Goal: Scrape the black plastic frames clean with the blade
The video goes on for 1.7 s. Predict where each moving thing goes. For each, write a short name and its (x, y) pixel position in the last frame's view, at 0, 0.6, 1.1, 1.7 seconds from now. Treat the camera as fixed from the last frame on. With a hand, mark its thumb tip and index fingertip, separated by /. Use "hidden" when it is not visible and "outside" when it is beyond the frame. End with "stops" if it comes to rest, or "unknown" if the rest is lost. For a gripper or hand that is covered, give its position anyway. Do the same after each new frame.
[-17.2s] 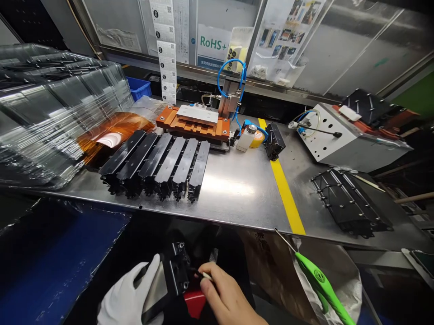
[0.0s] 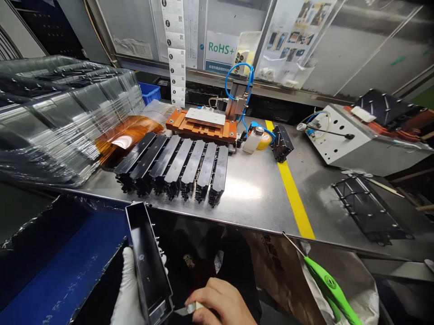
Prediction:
black plastic frame: (149, 262) (153, 262) (151, 267) (173, 276)
metal utility knife: (193, 308) (190, 309) (209, 278) (197, 281)
left hand: (134, 247)/(151, 246) (143, 259)/(146, 255) (137, 258)/(156, 244) (163, 262)/(178, 259)
right hand: (191, 314)/(186, 307) (188, 319)/(185, 304) (209, 282)/(203, 283) (194, 288)/(190, 282)

